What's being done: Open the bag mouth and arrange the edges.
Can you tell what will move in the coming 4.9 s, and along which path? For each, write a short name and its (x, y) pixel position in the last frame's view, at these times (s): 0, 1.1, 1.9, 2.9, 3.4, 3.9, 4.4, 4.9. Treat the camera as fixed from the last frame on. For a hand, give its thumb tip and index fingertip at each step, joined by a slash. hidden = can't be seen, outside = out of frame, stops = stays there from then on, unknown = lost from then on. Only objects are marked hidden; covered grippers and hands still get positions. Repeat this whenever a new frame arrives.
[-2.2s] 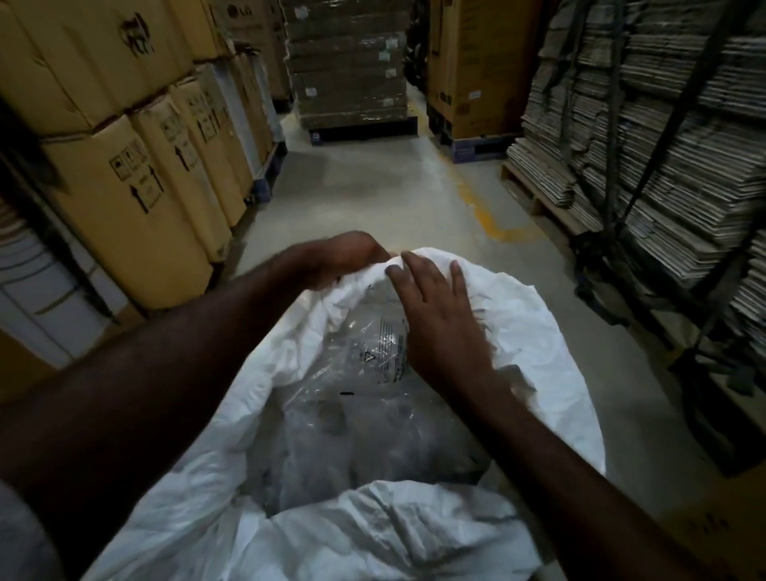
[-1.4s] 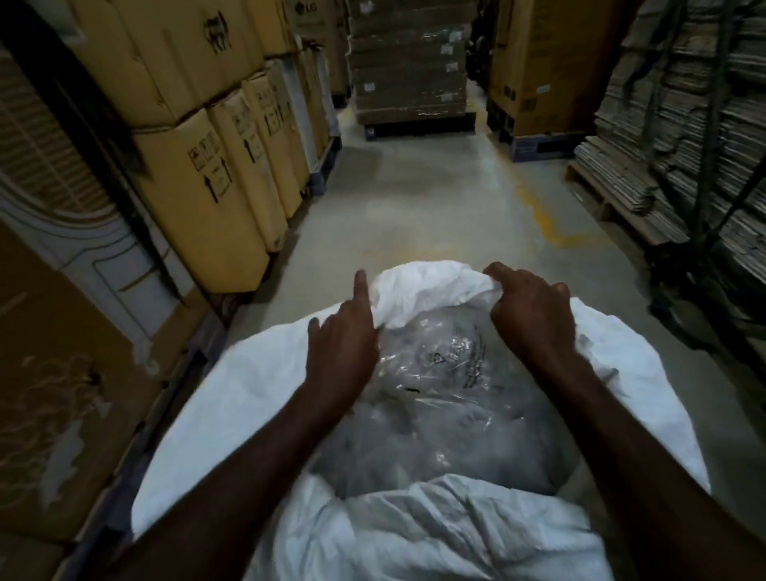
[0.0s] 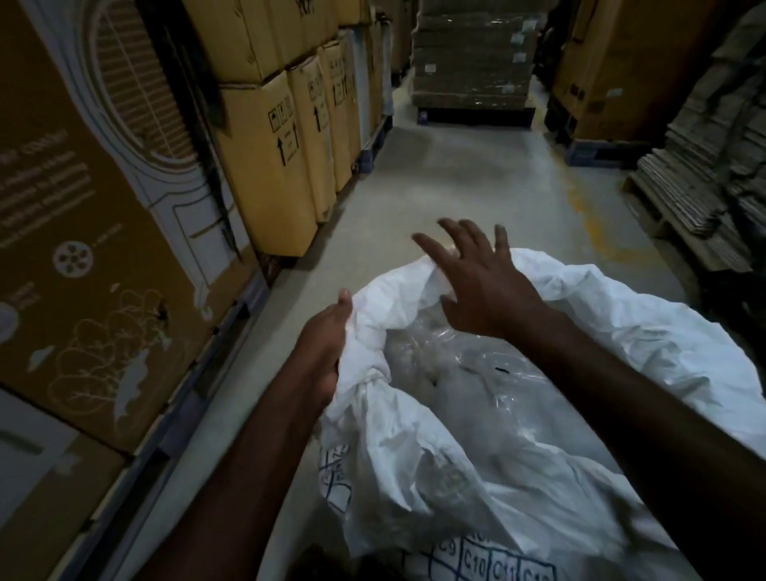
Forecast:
white woven sack filled with clear plastic: (515, 425) (527, 430) (544, 435) (531, 441) (531, 434) (525, 430) (533, 458) (520, 458)
left hand: (354, 291)/(366, 310) (364, 370)/(373, 368) (345, 339)/(360, 366) (377, 393)/(290, 343) (346, 381)/(352, 392) (332, 380)/(335, 373) (431, 509)/(470, 449) outside/(473, 535)
right hand: (445, 302)/(421, 236) (348, 455)/(384, 341) (429, 471)/(399, 409) (424, 484)/(400, 451) outside/(385, 494) (501, 540)/(483, 459) (517, 528)/(484, 483) outside/(561, 498)

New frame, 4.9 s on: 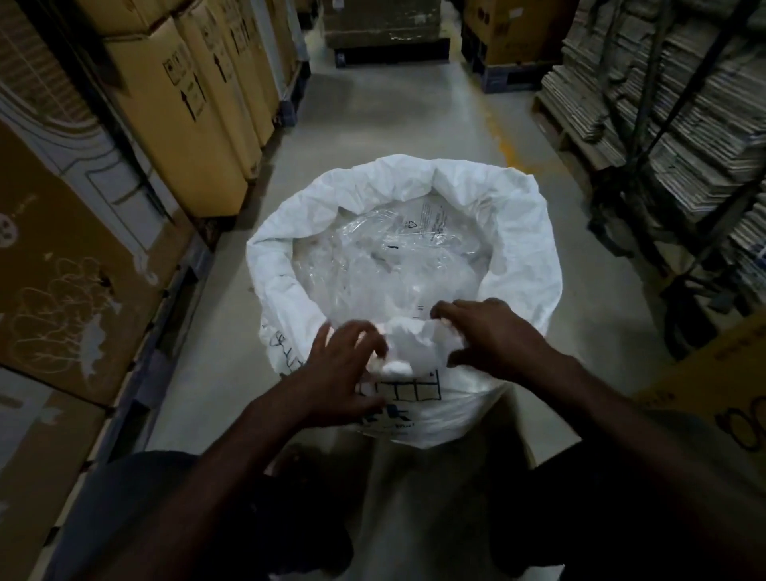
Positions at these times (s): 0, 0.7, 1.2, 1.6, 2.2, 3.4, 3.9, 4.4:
white woven sack filled with clear plastic: (405, 297) (403, 295) (397, 294) (417, 299) (423, 290) (391, 272) (398, 274) (414, 289)
left hand: (381, 398)/(379, 355) (419, 381)/(433, 363) (435, 297)/(463, 262) (534, 251)/(532, 244) (566, 226)/(566, 214) (511, 235)/(541, 204) (465, 196)/(496, 173) (472, 199)/(474, 199)
right hand: (449, 364)/(436, 318) (462, 315)/(522, 271) (516, 315)/(523, 266) (571, 315)/(564, 270) (564, 302)/(560, 256) (525, 256)/(529, 224) (531, 240)/(523, 231) (495, 225)/(479, 202)

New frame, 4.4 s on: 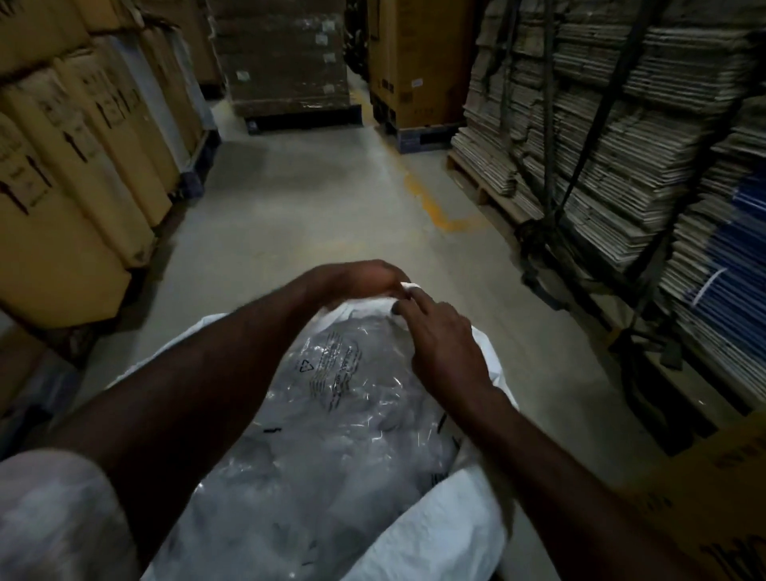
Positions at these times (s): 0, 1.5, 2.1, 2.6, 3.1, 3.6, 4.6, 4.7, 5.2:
white woven sack filled with clear plastic: (329, 449) (318, 430) (315, 423) (310, 425) (299, 433) (309, 429) (318, 435) (313, 437) (311, 462)
left hand: (393, 303)/(397, 299) (262, 316)/(278, 273) (182, 324)/(198, 315) (205, 345)/(209, 291) (188, 319)/(209, 295) (195, 322)/(208, 304) (137, 381)/(156, 375) (112, 380)/(119, 380) (68, 508)/(46, 462)
right hand: (428, 344)/(401, 312) (328, 309)/(289, 292) (287, 288)/(269, 287) (273, 347)/(244, 359) (197, 294)/(204, 287) (235, 344)/(197, 292) (165, 368)/(131, 356) (164, 363)/(138, 360) (107, 445)/(63, 423)

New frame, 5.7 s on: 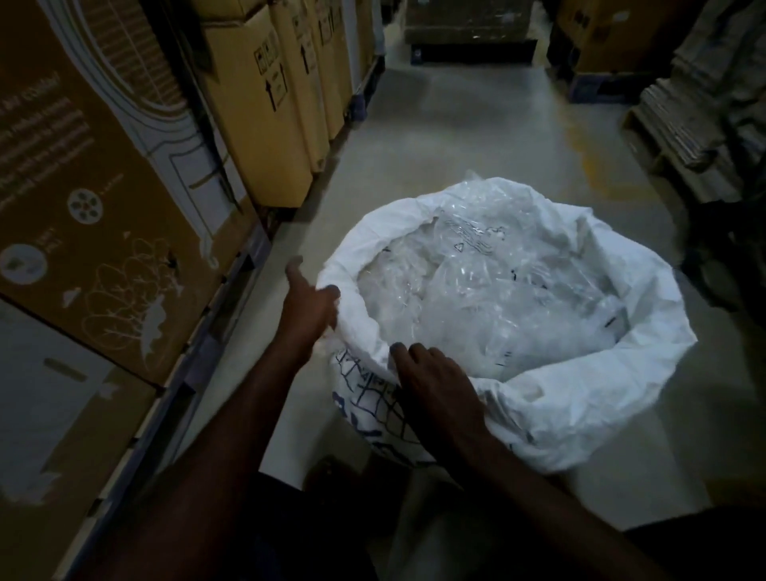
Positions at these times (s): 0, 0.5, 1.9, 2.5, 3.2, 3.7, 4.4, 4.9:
white woven sack filled with clear plastic: (503, 323) (492, 340) (480, 342) (484, 338) (481, 331) (485, 334) (470, 322) (477, 325)
left hand: (332, 297)/(307, 262) (346, 394)/(358, 367) (515, 451)/(526, 412) (580, 443)/(555, 388) (563, 459)/(579, 420) (643, 330)/(684, 292) (687, 260)/(661, 273) (601, 257)/(604, 248)
right hand: (405, 381)/(396, 351) (466, 447)/(437, 368) (589, 480)/(566, 426) (603, 421)/(567, 386) (614, 372)/(652, 349) (668, 387)/(674, 377) (654, 329)/(653, 306) (673, 329)/(650, 321)

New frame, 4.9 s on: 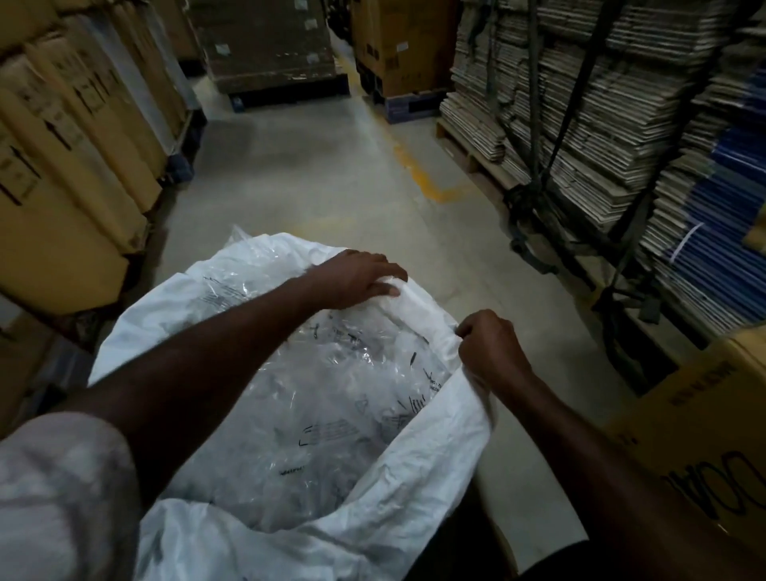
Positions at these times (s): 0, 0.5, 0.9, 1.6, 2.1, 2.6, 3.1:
white woven sack filled with clear plastic: (299, 407) (299, 398) (294, 394) (305, 380) (316, 384) (301, 390) (295, 436)
left hand: (399, 290)/(403, 277) (406, 255)/(410, 253) (336, 272)/(368, 245) (328, 266)/(347, 229) (307, 255)/(323, 242) (279, 258)/(271, 224) (287, 352)/(284, 306)
right hand: (477, 345)/(461, 340) (417, 297)/(401, 272) (429, 296)/(408, 274) (380, 275)/(363, 255) (378, 281)/(363, 263) (387, 287)/(362, 263) (387, 338)/(337, 298)

